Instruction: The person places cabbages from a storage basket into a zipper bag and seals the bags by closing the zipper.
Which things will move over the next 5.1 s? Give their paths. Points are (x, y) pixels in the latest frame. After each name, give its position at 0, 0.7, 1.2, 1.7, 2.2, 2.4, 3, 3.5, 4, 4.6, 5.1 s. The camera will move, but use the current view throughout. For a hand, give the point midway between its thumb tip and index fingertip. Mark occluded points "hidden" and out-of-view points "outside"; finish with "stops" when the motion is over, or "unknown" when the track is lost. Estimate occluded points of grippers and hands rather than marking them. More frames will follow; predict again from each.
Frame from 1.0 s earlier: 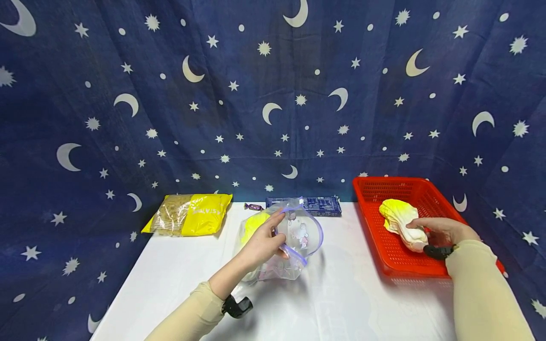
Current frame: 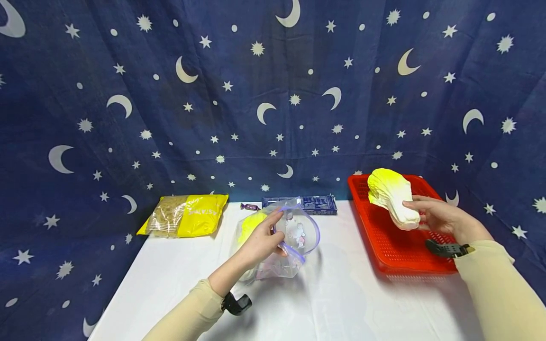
napa cabbage: (392, 196) (364, 195) (345, 206) (330, 221) (322, 232) (321, 234) (321, 239) (312, 240) (309, 235) (307, 233) (305, 232)
right hand: (409, 200) (381, 201) (362, 211) (346, 223) (335, 234) (335, 236) (330, 244) (320, 244) (313, 234) (314, 231) (310, 226)

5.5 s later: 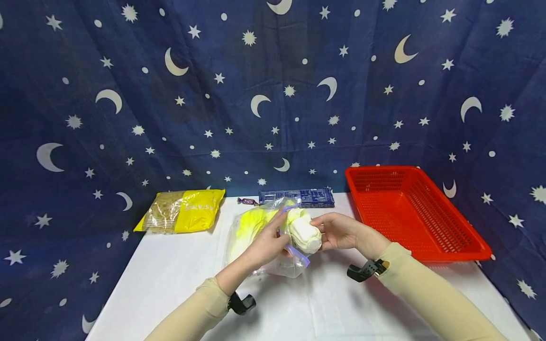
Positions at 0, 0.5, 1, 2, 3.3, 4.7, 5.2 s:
napa cabbage: (300, 228) (298, 227) (296, 226) (294, 226) (281, 217) (265, 212) (268, 212)
clear zipper bag with purple zip: (273, 240) (276, 236) (277, 235) (277, 235) (270, 232) (261, 224) (267, 223)
napa cabbage: (246, 238) (249, 235) (249, 235) (248, 235) (246, 245) (249, 246) (265, 249)
left hand: (291, 224) (292, 226) (290, 227) (288, 226) (267, 211) (248, 189) (246, 185)
right hand: (310, 227) (309, 226) (308, 227) (318, 230) (307, 222) (289, 196) (288, 184)

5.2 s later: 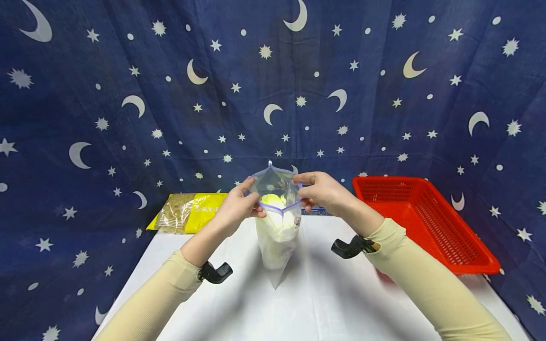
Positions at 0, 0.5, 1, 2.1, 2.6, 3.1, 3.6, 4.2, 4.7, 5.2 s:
napa cabbage: (277, 214) (279, 216) (278, 218) (282, 222) (282, 223) (286, 218) (293, 217) (300, 217) (303, 223) (303, 223)
clear zipper bag with purple zip: (276, 225) (280, 228) (279, 228) (281, 228) (282, 226) (284, 220) (289, 216) (295, 221) (299, 227) (298, 228)
napa cabbage: (274, 250) (279, 253) (279, 253) (280, 253) (276, 247) (276, 242) (285, 241) (292, 247) (296, 252) (295, 252)
left hand: (258, 188) (263, 194) (261, 187) (266, 169) (261, 174) (250, 179) (244, 185) (250, 188) (254, 196) (253, 197)
right hand: (298, 188) (297, 191) (298, 187) (293, 218) (305, 215) (320, 205) (329, 190) (339, 184) (344, 192) (335, 165)

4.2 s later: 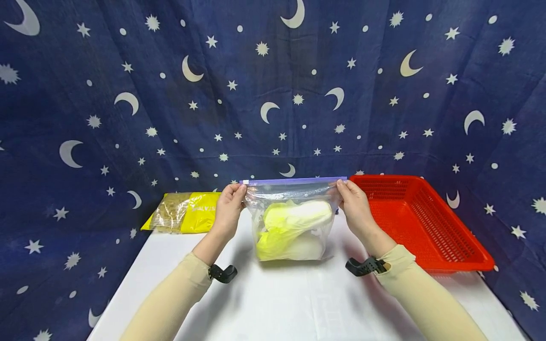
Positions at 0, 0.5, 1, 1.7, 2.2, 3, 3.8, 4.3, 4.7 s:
napa cabbage: (298, 216) (301, 222) (301, 222) (290, 223) (289, 223) (292, 222) (294, 222) stops
right hand: (337, 183) (341, 190) (333, 164) (255, 190) (251, 194) (262, 194) (268, 193) (278, 193) (286, 192)

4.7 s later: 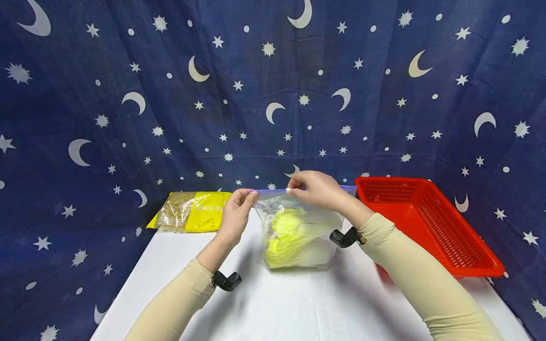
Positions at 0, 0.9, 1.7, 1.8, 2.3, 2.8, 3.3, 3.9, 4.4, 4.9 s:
napa cabbage: (302, 224) (304, 224) (304, 222) (304, 222) (305, 222) (305, 222) (305, 221) (306, 221) (300, 201) (295, 214)
clear zipper bag with purple zip: (300, 228) (300, 228) (300, 228) (300, 228) (299, 228) (300, 228) (300, 228) (301, 226) (294, 203) (293, 213)
napa cabbage: (297, 254) (297, 254) (298, 253) (298, 254) (298, 254) (298, 254) (298, 253) (299, 252) (292, 225) (292, 226)
left hand: (258, 195) (254, 196) (254, 196) (254, 196) (253, 196) (253, 196) (254, 195) (255, 193) (250, 175) (244, 205)
right hand: (291, 193) (312, 193) (324, 191) (326, 191) (333, 192) (341, 192) (348, 193) (352, 190) (344, 174) (342, 203)

